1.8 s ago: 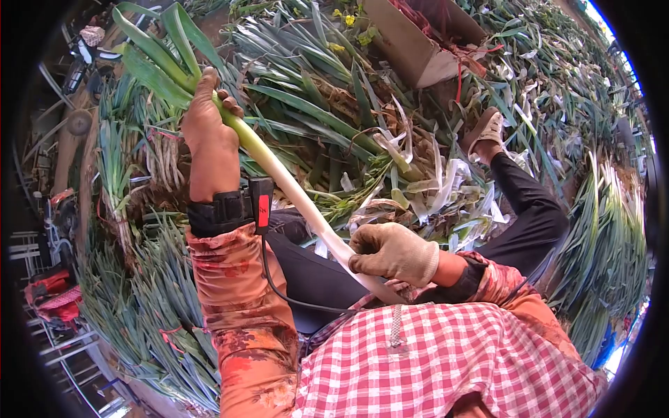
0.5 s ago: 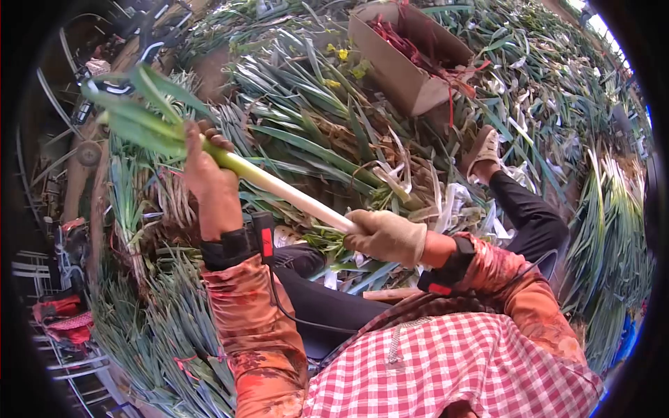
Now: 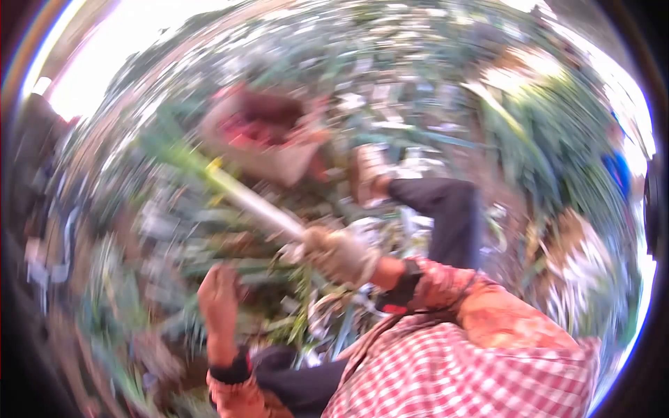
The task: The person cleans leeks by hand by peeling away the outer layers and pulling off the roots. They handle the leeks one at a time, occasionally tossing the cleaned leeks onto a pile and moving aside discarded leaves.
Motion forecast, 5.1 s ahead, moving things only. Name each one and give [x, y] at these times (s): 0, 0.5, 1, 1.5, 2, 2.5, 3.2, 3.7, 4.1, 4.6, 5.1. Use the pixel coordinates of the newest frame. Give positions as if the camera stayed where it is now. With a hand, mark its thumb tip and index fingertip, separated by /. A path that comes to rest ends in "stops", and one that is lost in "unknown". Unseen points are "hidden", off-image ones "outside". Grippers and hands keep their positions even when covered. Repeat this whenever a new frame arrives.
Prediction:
leek with long white stalk and spreading leaves: [243, 195] [563, 154] hidden hidden hidden hidden hidden hidden hidden hidden hidden
bunch of loose leek leaves: [253, 270] [253, 270] [253, 270] [253, 270] [253, 270] [320, 310] [353, 322] stops
thick leek with slightly bent stalk: hidden hidden hidden hidden [207, 225] [207, 225] [230, 224] [193, 235] [201, 261] [233, 255] [237, 243]
left hand: [223, 266]/[233, 274] [318, 251]/[303, 244] [328, 252]/[323, 252] [233, 305]/[241, 300] [188, 333]/[195, 326] [201, 339]/[208, 336] [215, 330]/[221, 326] [214, 327]/[220, 323] [194, 275]/[213, 252] [251, 267]/[258, 262] [251, 273]/[258, 273]
right hand: [312, 233]/[304, 248] [546, 205]/[541, 208] [554, 217]/[553, 220] [412, 144]/[403, 148] [260, 255]/[255, 231] [373, 289]/[368, 284] [305, 237]/[307, 230] [286, 253]/[293, 246] [335, 295]/[327, 274] [316, 305]/[318, 298] [325, 279]/[323, 263]

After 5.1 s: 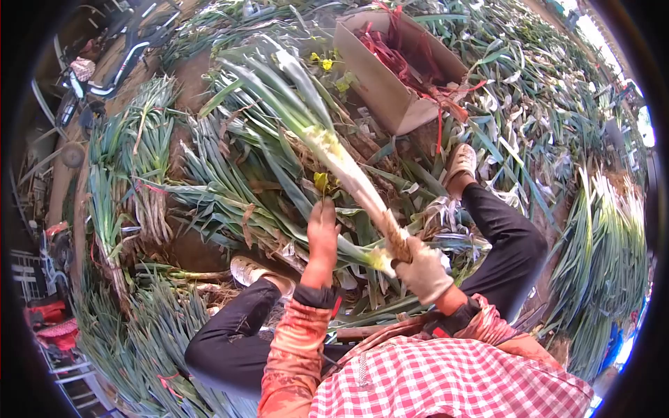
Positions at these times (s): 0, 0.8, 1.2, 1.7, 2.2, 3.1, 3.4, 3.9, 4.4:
thick leek with slightly bent stalk: [340, 165] [313, 191] [333, 174] [318, 188] [307, 195] [255, 193] [163, 226] [183, 229] [189, 237]
left hand: [325, 202]/[324, 202] [310, 204]/[321, 196] [357, 277]/[361, 277] [305, 190]/[329, 186] [362, 239]/[367, 236] [257, 189]/[283, 200] [94, 218]/[118, 225] [103, 221]/[119, 239] [119, 205]/[129, 217]
right hand: [399, 261]/[406, 243] [373, 282]/[371, 271] [382, 273]/[378, 269] [374, 294]/[370, 286] [376, 288]/[370, 281] [329, 247]/[327, 244] [405, 257]/[415, 255] [215, 292]/[188, 262] [368, 314]/[351, 307]

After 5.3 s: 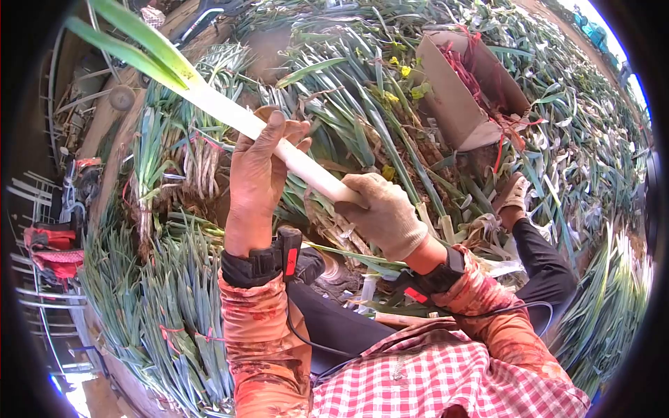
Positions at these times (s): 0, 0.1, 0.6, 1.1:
thick leek with slightly bent stalk: [249, 125] [246, 131] [222, 146] [237, 136]
left hand: [272, 118]/[273, 117] [274, 119]/[275, 119] [230, 122]/[232, 124] [265, 123]/[266, 122]
right hand: [342, 209]/[345, 185] [344, 208]/[348, 190] [386, 296]/[382, 285] [313, 196]/[318, 160]

